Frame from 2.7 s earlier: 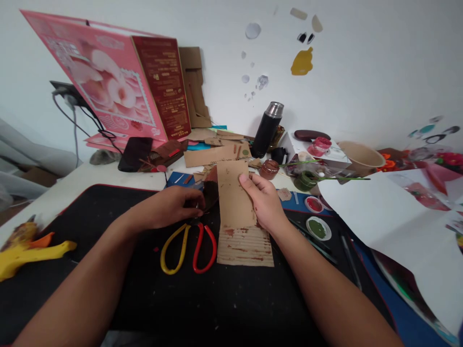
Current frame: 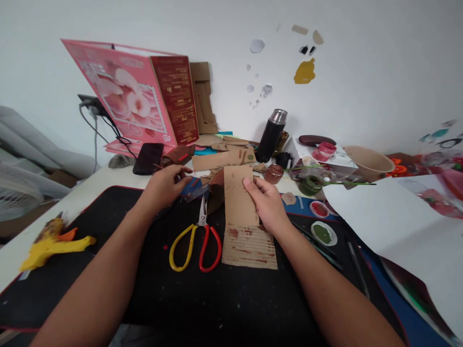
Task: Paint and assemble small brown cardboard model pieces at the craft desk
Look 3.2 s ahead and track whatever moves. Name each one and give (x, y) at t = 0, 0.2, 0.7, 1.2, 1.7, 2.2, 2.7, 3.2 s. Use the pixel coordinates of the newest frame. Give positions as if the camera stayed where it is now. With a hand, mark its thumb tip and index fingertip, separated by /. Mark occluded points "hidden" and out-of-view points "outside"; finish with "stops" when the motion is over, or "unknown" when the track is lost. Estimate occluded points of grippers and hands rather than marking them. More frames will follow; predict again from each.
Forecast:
plain rectangular cardboard piece: (240, 196) (241, 195) (239, 192) (235, 191) (233, 186) stops
left hand: (191, 178)/(192, 173) (206, 187)/(206, 187) (215, 203)/(215, 185) (215, 204)/(219, 180) (215, 196)/(214, 186) (212, 193)/(217, 184) (213, 196)/(219, 186) (214, 197)/(221, 190)
right hand: (244, 178)/(242, 190) (245, 178)/(244, 189) (242, 180)/(240, 185) (238, 182)/(240, 190) (239, 182)/(242, 193) (240, 184)/(245, 197) stops

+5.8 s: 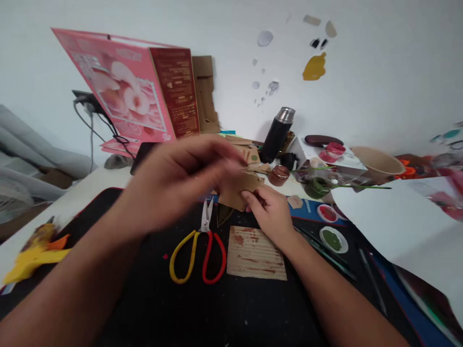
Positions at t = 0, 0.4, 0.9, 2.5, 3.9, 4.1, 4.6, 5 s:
plain rectangular cardboard piece: (238, 191) (237, 189) (235, 189) (235, 187) (253, 184) (251, 185) (248, 189) (223, 232)
green cardboard boat hull: (224, 214) (224, 214) (224, 214) (224, 214) (225, 210) (222, 210) (206, 158) (215, 163)
curved brown painted cardboard canopy: hidden hidden hidden hidden (230, 183) (226, 184) (189, 149) (194, 156)
left hand: (228, 157)/(224, 154) (224, 189)/(222, 182) (226, 190)/(222, 188) (220, 189)/(222, 187) (224, 200)/(217, 192) (221, 198)/(216, 196) (204, 165)/(202, 164) (209, 174)/(207, 168)
right hand: (243, 192)/(251, 208) (241, 193)/(248, 207) (238, 195)/(253, 210) (238, 195)/(249, 208) (264, 177)/(261, 195) (263, 178)/(260, 196) (257, 182)/(259, 202) (219, 219)/(234, 231)

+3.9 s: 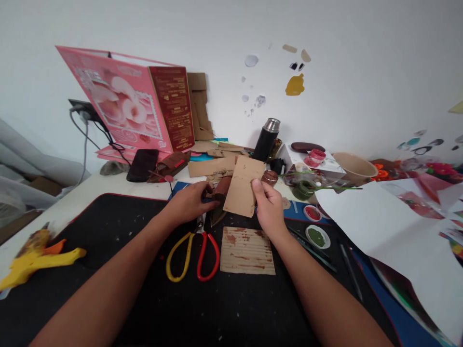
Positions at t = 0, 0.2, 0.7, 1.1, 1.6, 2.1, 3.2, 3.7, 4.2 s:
plain rectangular cardboard piece: (243, 186) (241, 187) (237, 191) (214, 231) (214, 237) stops
green cardboard boat hull: (218, 211) (216, 212) (199, 164) (206, 168) (215, 182) (226, 195) (227, 192) (233, 185) (235, 183)
curved brown painted cardboard canopy: (223, 187) (220, 188) (186, 155) (193, 161) (207, 173) (218, 185) (200, 181) (196, 162) (209, 168)
left hand: (217, 202)/(211, 196) (215, 201)/(210, 199) (198, 170)/(196, 169) (203, 178)/(201, 173) (212, 185)/(211, 174) (219, 198)/(219, 185) (196, 173)/(191, 172) (191, 172)/(184, 172) (190, 174)/(184, 171)
right hand: (252, 180)/(251, 196) (251, 181)/(249, 197) (246, 184)/(249, 203) (212, 219)/(227, 230) (232, 192)/(228, 198) (241, 188)/(238, 187) (239, 189)/(241, 192) (250, 179)/(249, 186) (261, 173)/(255, 185)

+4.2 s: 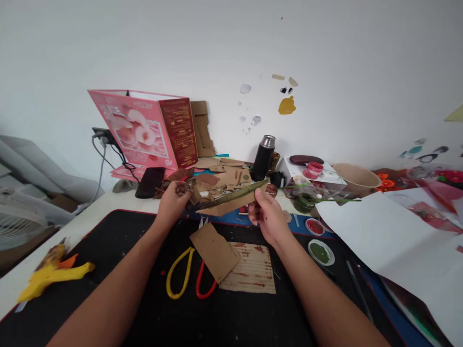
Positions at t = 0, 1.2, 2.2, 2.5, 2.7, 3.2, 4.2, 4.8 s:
left hand: (193, 189)/(187, 187) (196, 190)/(196, 186) (202, 187)/(205, 190) (218, 214)/(218, 191) (217, 210)/(215, 193) (214, 207)/(211, 189) (210, 202)/(209, 180) (202, 196)/(201, 195)
right hand: (256, 188)/(252, 199) (262, 185)/(257, 199) (254, 189)/(256, 200) (247, 193)/(252, 201) (245, 196)/(249, 203) (245, 196)/(250, 205) (252, 191)/(255, 204) (256, 189)/(258, 201)

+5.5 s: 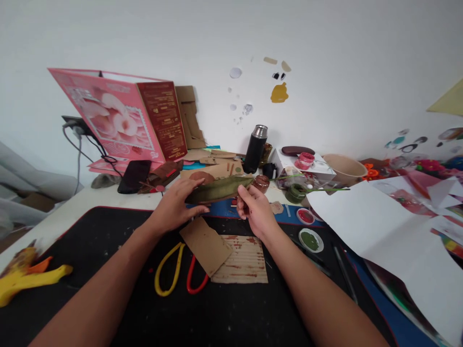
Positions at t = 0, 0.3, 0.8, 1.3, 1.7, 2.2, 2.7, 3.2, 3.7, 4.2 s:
green cardboard boat hull: (219, 190) (212, 190) (207, 191) (205, 191) (169, 156) (184, 164) (213, 193) (210, 202) (208, 205) (214, 211)
left hand: (210, 208)/(208, 180) (207, 205)/(207, 186) (204, 201)/(205, 183) (202, 199)/(203, 182) (174, 173)/(170, 169) (183, 178)/(177, 173) (204, 207)/(201, 192) (200, 211)/(195, 196) (200, 212)/(196, 197) (193, 185)/(190, 169)
right hand: (239, 184)/(243, 197) (237, 186)/(240, 198) (243, 182)/(237, 186) (243, 181)/(240, 195) (252, 177)/(240, 185) (253, 176)/(240, 184) (257, 175)/(245, 185) (254, 177)/(243, 186) (246, 180)/(239, 192) (250, 178)/(244, 196)

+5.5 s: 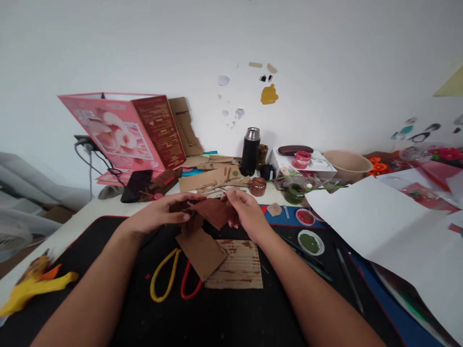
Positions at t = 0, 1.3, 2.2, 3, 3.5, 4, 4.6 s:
curved brown painted cardboard canopy: (215, 211) (207, 200) (212, 209) (209, 201) (217, 194) (218, 188) (212, 178)
left hand: (191, 216)/(202, 198) (193, 194)/(196, 195) (198, 197)/(192, 191) (194, 196)/(191, 192) (203, 195)/(196, 187) (213, 201)/(211, 203) (207, 195)/(202, 201)
right hand: (227, 187)/(223, 201) (220, 193)/(223, 204) (214, 198)/(218, 204) (215, 198)/(218, 207) (226, 190)/(227, 197) (221, 193)/(222, 200) (218, 194)/(220, 202)

